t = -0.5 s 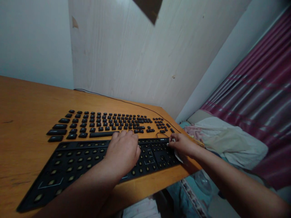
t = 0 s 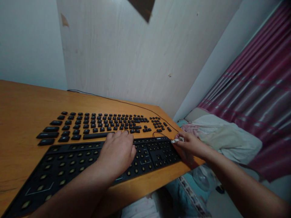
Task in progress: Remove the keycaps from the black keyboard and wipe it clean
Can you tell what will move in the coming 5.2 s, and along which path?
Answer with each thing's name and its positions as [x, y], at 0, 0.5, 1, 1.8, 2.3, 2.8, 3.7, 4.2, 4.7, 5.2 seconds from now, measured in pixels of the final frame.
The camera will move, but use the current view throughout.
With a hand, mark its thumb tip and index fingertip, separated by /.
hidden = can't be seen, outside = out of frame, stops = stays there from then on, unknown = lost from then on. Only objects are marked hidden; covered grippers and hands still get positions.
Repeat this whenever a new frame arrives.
white cleaning wipe: [176, 141] [172, 146] [165, 146] [177, 147] [169, 149] [176, 148] [168, 157] [174, 152] [179, 153] [171, 159]
right hand: [175, 143]/[176, 142] [173, 149]/[170, 147] [167, 150]/[164, 149] [178, 149]/[176, 148] [170, 153]/[168, 153] [176, 151]/[175, 151] [175, 162]/[170, 161] [181, 161]/[173, 160] [186, 159]/[179, 156] [178, 167]/[171, 165]

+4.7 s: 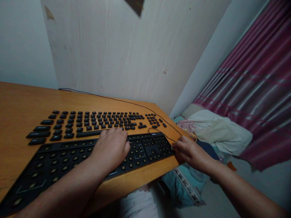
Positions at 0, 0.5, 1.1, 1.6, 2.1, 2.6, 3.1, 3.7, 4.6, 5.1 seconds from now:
white cleaning wipe: [173, 147] [165, 153] [174, 150] [164, 137] [172, 147] [157, 139] [161, 141] [160, 151] [167, 153] [151, 152]
left hand: [129, 142]/[126, 142] [129, 142]/[126, 141] [129, 142]/[126, 141] [128, 142]/[126, 141] [128, 142]/[126, 141] [128, 142]/[126, 142] [129, 142]/[125, 142] [129, 142]/[126, 142] [130, 141]/[128, 140] [143, 136]/[137, 152]
right hand: [179, 152]/[173, 150] [172, 160]/[165, 158] [180, 152]/[175, 151] [169, 139]/[165, 137] [177, 150]/[173, 149] [161, 141]/[158, 140] [165, 143]/[161, 143] [167, 155]/[162, 154] [160, 145]/[159, 144] [144, 142]/[145, 142]

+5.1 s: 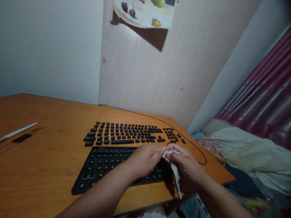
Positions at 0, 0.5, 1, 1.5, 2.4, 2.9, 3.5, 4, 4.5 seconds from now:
white cleaning wipe: [174, 166] [174, 165] [173, 162] [176, 164] [175, 161] [175, 161] [164, 153] hidden hidden
left hand: [166, 149]/[160, 163] [164, 151]/[160, 161] [162, 150]/[159, 160] [166, 149]/[168, 152] [163, 147]/[165, 150] [164, 150]/[160, 159] [147, 145]/[147, 147] [146, 149]/[146, 150] [147, 149]/[146, 150]
right hand: [167, 155]/[167, 154] [166, 156]/[165, 156] [165, 158]/[167, 159] [167, 153]/[169, 155] [166, 151]/[168, 152] [166, 152]/[167, 153] [168, 154]/[166, 154] [164, 154]/[165, 156] [169, 168]/[171, 171]

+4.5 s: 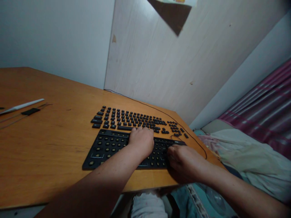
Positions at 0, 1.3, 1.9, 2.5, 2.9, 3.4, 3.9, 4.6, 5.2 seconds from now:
white cleaning wipe: hidden [191, 179] [181, 193] [168, 194] [166, 192] [166, 187] [168, 187] [168, 192] [166, 198]
left hand: [153, 138]/[150, 138] [168, 139]/[165, 138] [171, 180]/[160, 189] [166, 173]/[156, 183] [164, 174]/[157, 180] [163, 174]/[156, 178] [164, 173]/[155, 179] [165, 177]/[156, 185] [167, 178]/[157, 187]
right hand: [172, 157]/[174, 160] [194, 165]/[188, 165] [183, 178]/[176, 176] [171, 179]/[166, 178] [170, 177]/[164, 175] [165, 180]/[158, 168] [161, 184]/[157, 176] [167, 188]/[167, 174] [172, 187]/[164, 182]

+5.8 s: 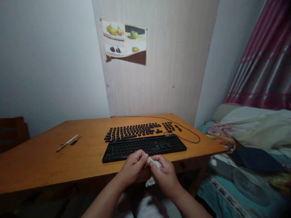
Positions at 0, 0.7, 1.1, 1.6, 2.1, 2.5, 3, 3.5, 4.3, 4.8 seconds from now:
white cleaning wipe: [154, 166] [154, 165] [154, 165] [151, 164] [162, 157] [174, 144] [167, 143] [163, 147] [162, 139] [168, 145]
left hand: [148, 156]/[147, 162] [147, 160]/[147, 164] [147, 158]/[146, 168] [145, 157]/[144, 168] [134, 158]/[134, 164] [117, 160]/[114, 139] [117, 162]/[115, 140] stops
right hand: [152, 163]/[150, 163] [150, 161]/[150, 165] [149, 163]/[149, 165] [150, 167]/[144, 159] [162, 158]/[159, 158] [173, 144]/[173, 145] [170, 143]/[170, 145] [167, 148]/[166, 149] [165, 140]/[164, 140] [165, 141]/[162, 142]

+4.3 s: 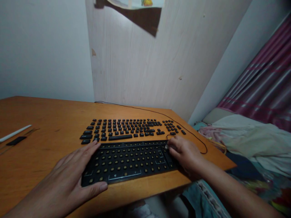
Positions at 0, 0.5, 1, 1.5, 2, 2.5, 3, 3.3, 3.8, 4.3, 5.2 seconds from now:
white cleaning wipe: [167, 147] [176, 157] [178, 159] [182, 158] [181, 158] [173, 149] [175, 155] [164, 149] [163, 155] [156, 158] [145, 162]
left hand: [98, 182]/[98, 145] [98, 182]/[99, 146] [98, 179]/[96, 146] [98, 181]/[96, 148] [99, 180]/[97, 147] [100, 180]/[97, 146] [102, 180]/[100, 145] [102, 180]/[99, 146] [103, 182]/[98, 147] [102, 182]/[99, 147] [104, 185]/[99, 147]
right hand: [171, 149]/[169, 148] [171, 149]/[167, 150] [172, 150]/[168, 150] [177, 149]/[174, 149] [175, 148]/[173, 148] [175, 151]/[174, 152] [178, 155]/[177, 156] [167, 150]/[165, 149] [169, 158]/[166, 158] [162, 161]/[159, 161] [150, 164]/[149, 165]

